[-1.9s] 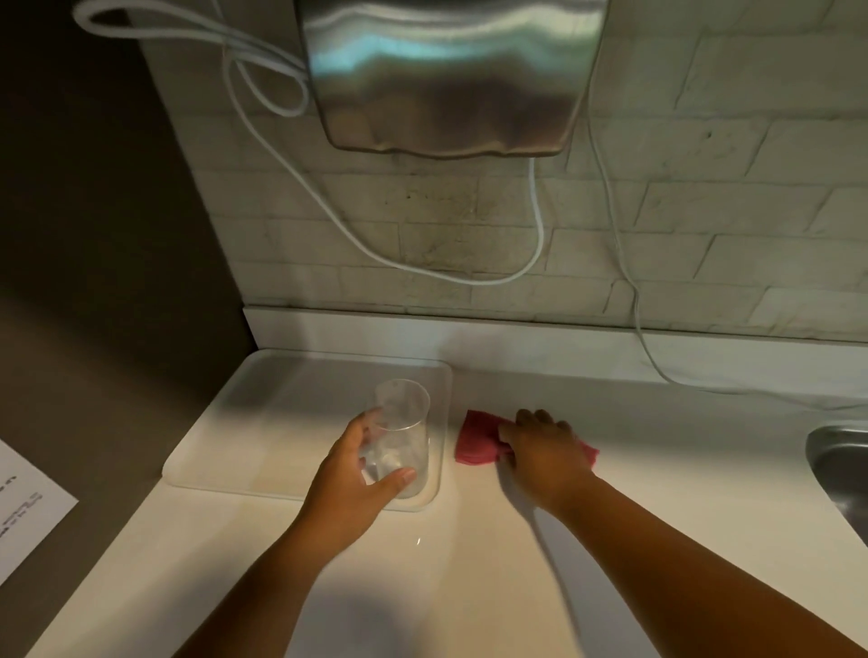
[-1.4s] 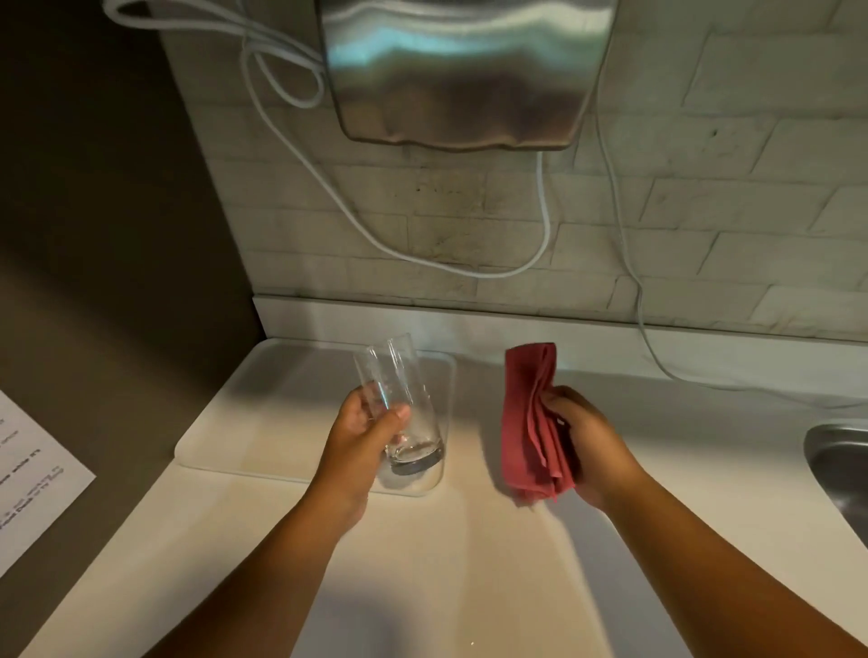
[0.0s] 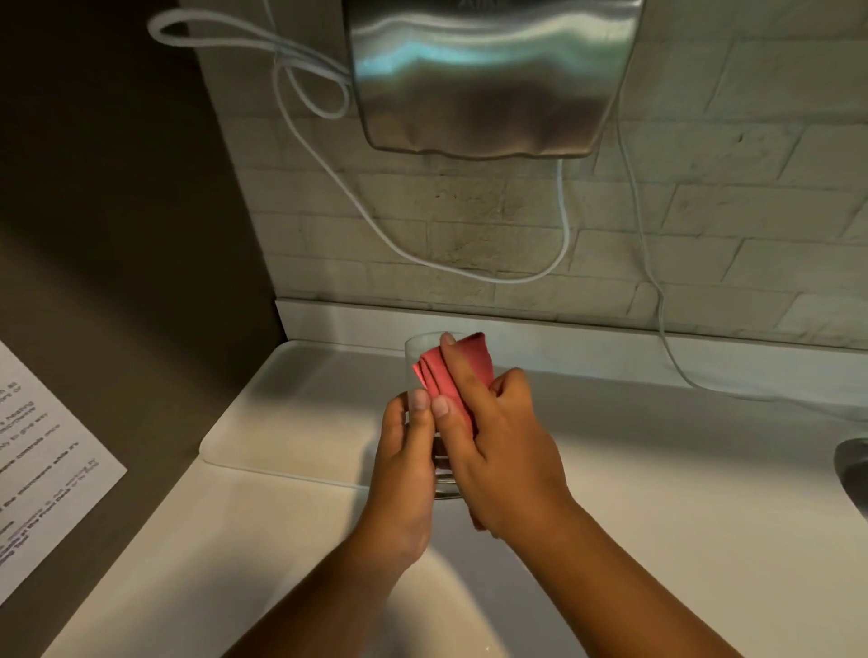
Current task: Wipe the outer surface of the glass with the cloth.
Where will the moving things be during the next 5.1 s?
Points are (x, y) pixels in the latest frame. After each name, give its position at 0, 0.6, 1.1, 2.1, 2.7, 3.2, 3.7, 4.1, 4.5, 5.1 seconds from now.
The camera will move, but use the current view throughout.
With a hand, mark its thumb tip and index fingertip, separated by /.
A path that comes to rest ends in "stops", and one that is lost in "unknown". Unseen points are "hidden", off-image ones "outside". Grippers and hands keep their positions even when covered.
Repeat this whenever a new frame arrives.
clear drinking glass: (437, 415) (440, 416) (444, 423) (421, 403) (414, 391) (415, 389) (449, 411) (409, 405) (416, 401) (428, 419)
red cloth: (465, 400) (472, 413) (470, 400) (467, 442) (451, 431) (453, 415) (476, 403) (503, 429) (481, 453) (447, 398)
left hand: (422, 395)/(444, 385) (427, 390)/(441, 386) (436, 398)/(448, 392) (407, 382)/(419, 382) (395, 369)/(418, 378) (396, 368)/(421, 373) (419, 389)/(448, 391) (372, 371)/(414, 402) (399, 379)/(441, 389) (418, 408)/(458, 400)
right hand: (440, 401)/(450, 333) (465, 387)/(475, 329) (450, 386)/(449, 323) (454, 420)/(443, 360) (428, 429)/(416, 364) (439, 395)/(429, 336) (478, 352)/(475, 306) (518, 365)/(511, 328) (491, 401)/(490, 338) (433, 405)/(434, 342)

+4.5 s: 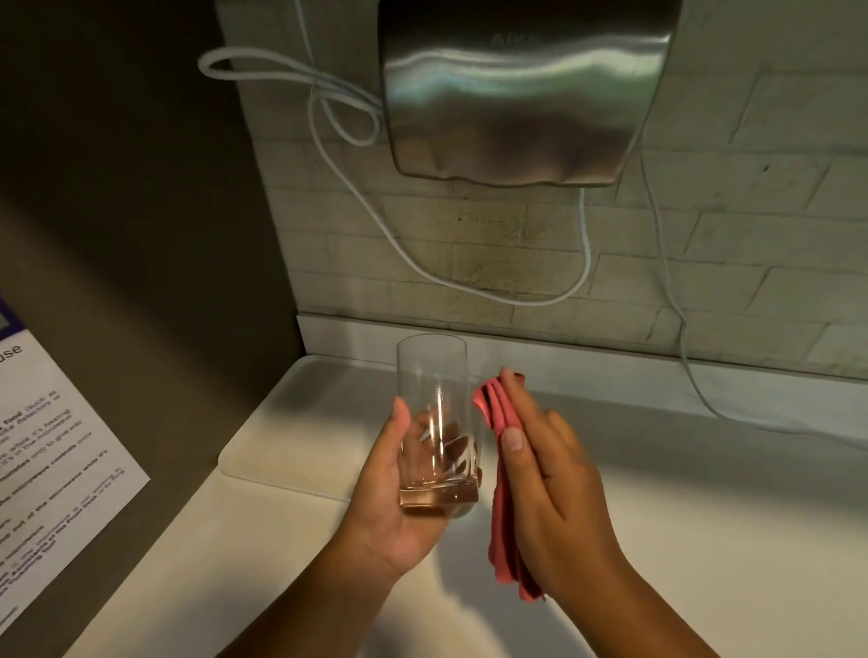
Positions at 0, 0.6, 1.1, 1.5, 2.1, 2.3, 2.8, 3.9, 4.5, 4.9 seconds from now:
clear drinking glass: (435, 423) (447, 442) (441, 418) (434, 401) (431, 399) (456, 431) (416, 414) (444, 416) (448, 420) (451, 412)
red cloth: (503, 482) (470, 423) (468, 436) (474, 447) (467, 450) (486, 413) (521, 454) (465, 431) (466, 426) (488, 422)
left hand: (421, 401)/(460, 411) (438, 431)/(477, 424) (436, 404)/(469, 408) (426, 387)/(470, 393) (423, 386)/(470, 400) (457, 415)/(478, 423) (382, 385)/(430, 407) (425, 400)/(458, 396) (432, 402)/(461, 404) (423, 387)/(466, 391)
right hand: (514, 428)/(513, 365) (455, 430)/(457, 366) (449, 429)/(442, 370) (467, 409)/(458, 360) (453, 437)/(446, 381) (475, 385)/(468, 337) (536, 382)/(528, 353) (447, 430)/(437, 371) (447, 433)/(437, 377) (490, 367)/(474, 333)

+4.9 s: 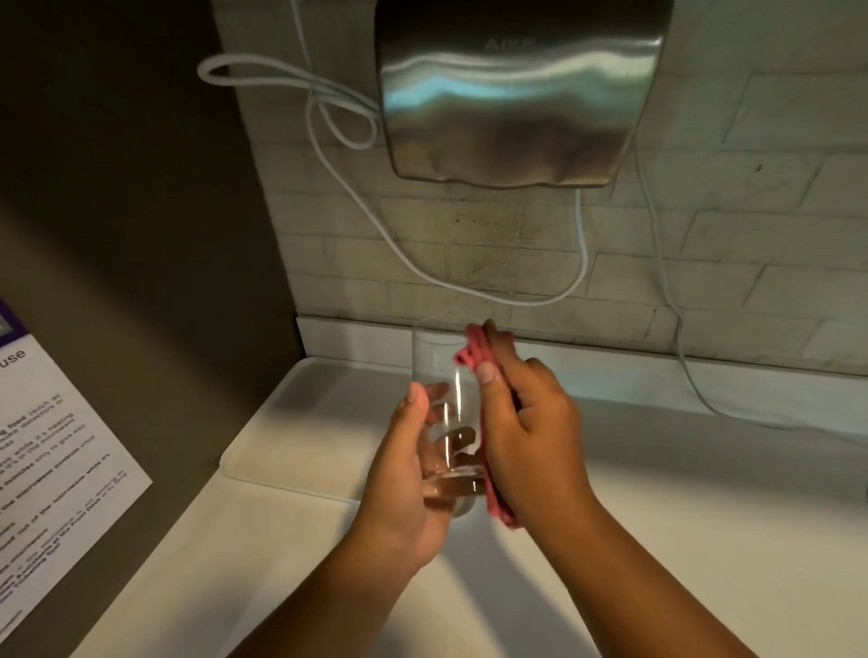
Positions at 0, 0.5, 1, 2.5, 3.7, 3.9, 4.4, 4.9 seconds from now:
clear drinking glass: (450, 411) (453, 416) (429, 399) (476, 421) (426, 406) (443, 410) (442, 409) (435, 403)
red cloth: (487, 421) (498, 420) (508, 455) (505, 401) (529, 449) (514, 463) (458, 409) (456, 433)
left hand: (422, 387)/(465, 390) (422, 395)/(466, 403) (399, 370)/(432, 374) (446, 395)/(489, 404) (410, 375)/(437, 384) (418, 388)/(438, 377) (421, 384)/(434, 361) (411, 372)/(428, 360)
right hand: (488, 366)/(472, 332) (502, 350)/(491, 322) (510, 388)/(506, 348) (503, 337)/(492, 307) (546, 376)/(526, 351) (517, 400)/(513, 356) (446, 409)/(442, 355) (444, 424)/(431, 374)

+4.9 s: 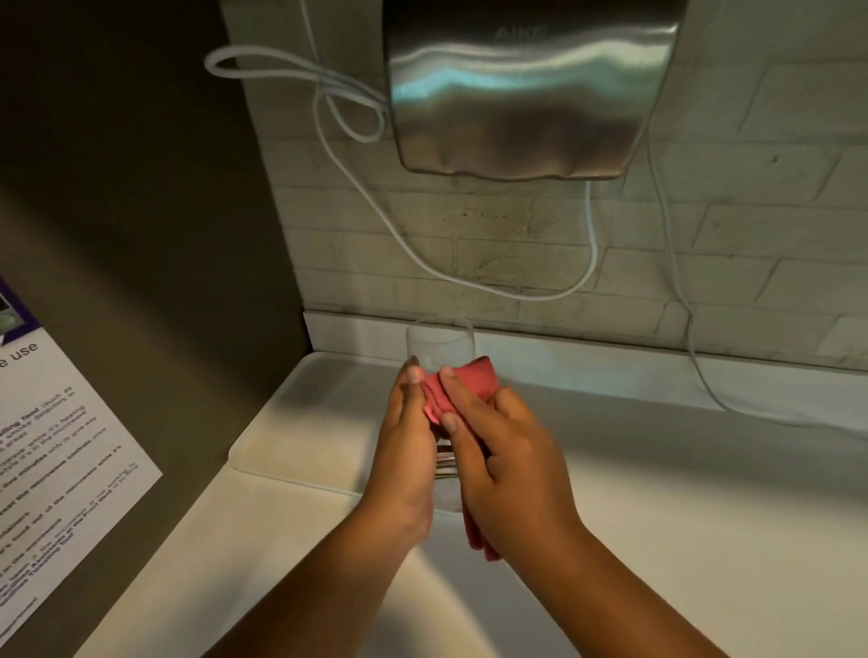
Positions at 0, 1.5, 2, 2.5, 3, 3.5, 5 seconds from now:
clear drinking glass: (442, 397) (452, 405) (435, 392) (454, 403) (443, 394) (473, 407) (473, 416)
red cloth: (464, 427) (484, 418) (540, 409) (470, 408) (474, 404) (515, 378) (477, 385)
left hand: (418, 366)/(435, 354) (453, 378)/(470, 369) (414, 366)/(441, 373) (429, 372)/(480, 378) (420, 360)/(471, 365) (451, 369)/(486, 360) (460, 379)/(509, 398)
right hand: (451, 419)/(438, 368) (465, 411)/(461, 353) (552, 335)/(547, 305) (448, 410)/(439, 363) (464, 385)/(460, 337) (528, 316)/(517, 284) (465, 384)/(458, 332)

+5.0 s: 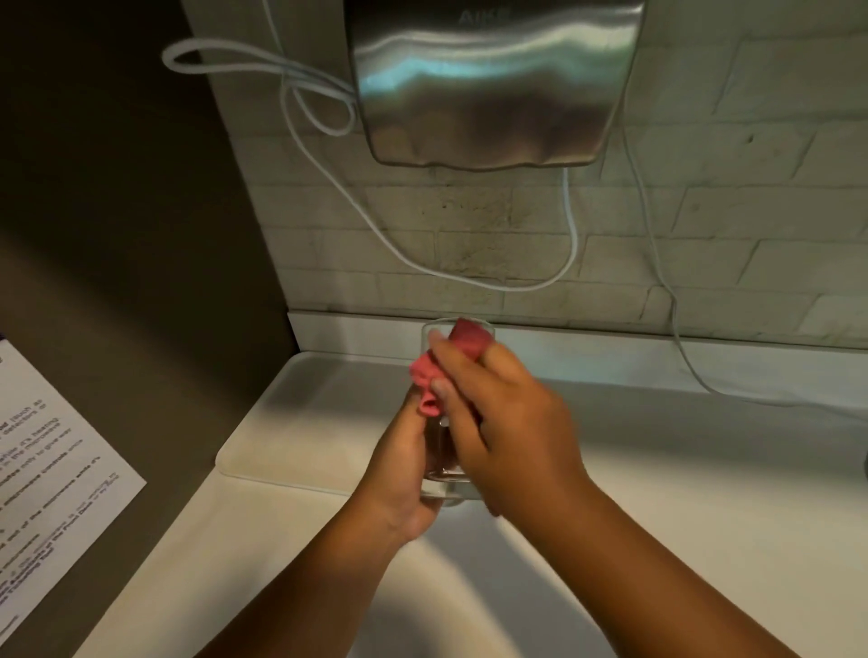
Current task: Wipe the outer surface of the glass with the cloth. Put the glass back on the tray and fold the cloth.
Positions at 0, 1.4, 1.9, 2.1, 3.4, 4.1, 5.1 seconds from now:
clear drinking glass: (454, 411) (441, 404) (468, 416) (461, 411) (416, 408) (432, 412) (435, 419)
red cloth: (456, 380) (546, 444) (496, 383) (497, 407) (513, 452) (534, 453) (534, 454)
left hand: (439, 374)/(490, 391) (433, 365)/(482, 365) (453, 373)/(492, 374) (459, 375)/(486, 369) (390, 373)/(455, 379) (448, 412)/(412, 361) (468, 369)/(484, 412)
right hand: (443, 379)/(435, 327) (563, 378)/(544, 354) (490, 369)/(490, 319) (501, 351)/(496, 316) (533, 376)/(506, 377) (546, 381)/(526, 356) (543, 388)/(518, 370)

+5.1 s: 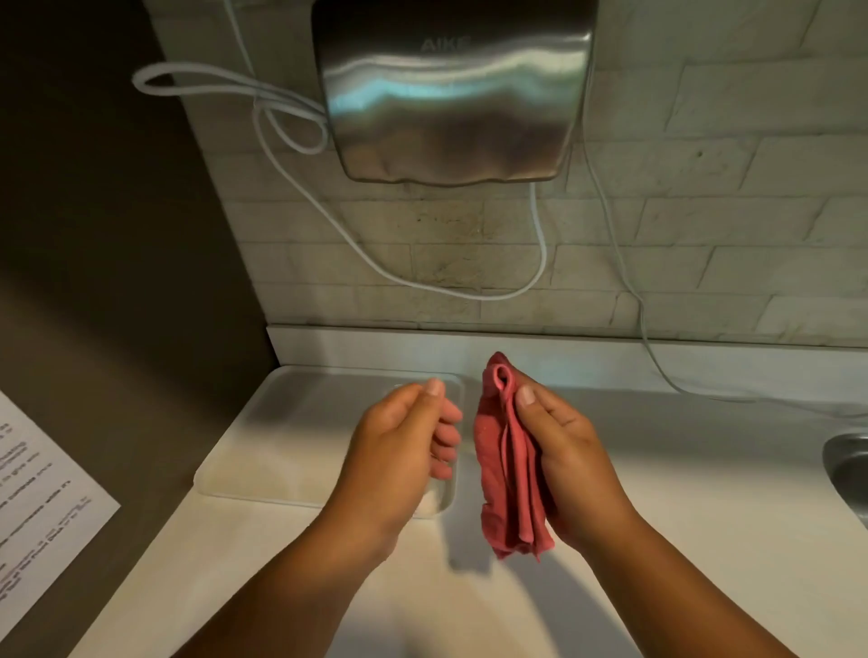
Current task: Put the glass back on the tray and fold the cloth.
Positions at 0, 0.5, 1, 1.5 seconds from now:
red cloth: (509, 457) (498, 450) (560, 507) (548, 471)
left hand: (442, 376)/(459, 419) (486, 407)/(487, 397) (490, 500)/(509, 442) (510, 466)/(506, 434)
right hand: (515, 393)/(491, 376) (522, 445)/(494, 428) (581, 471)/(579, 462) (572, 456)/(568, 438)

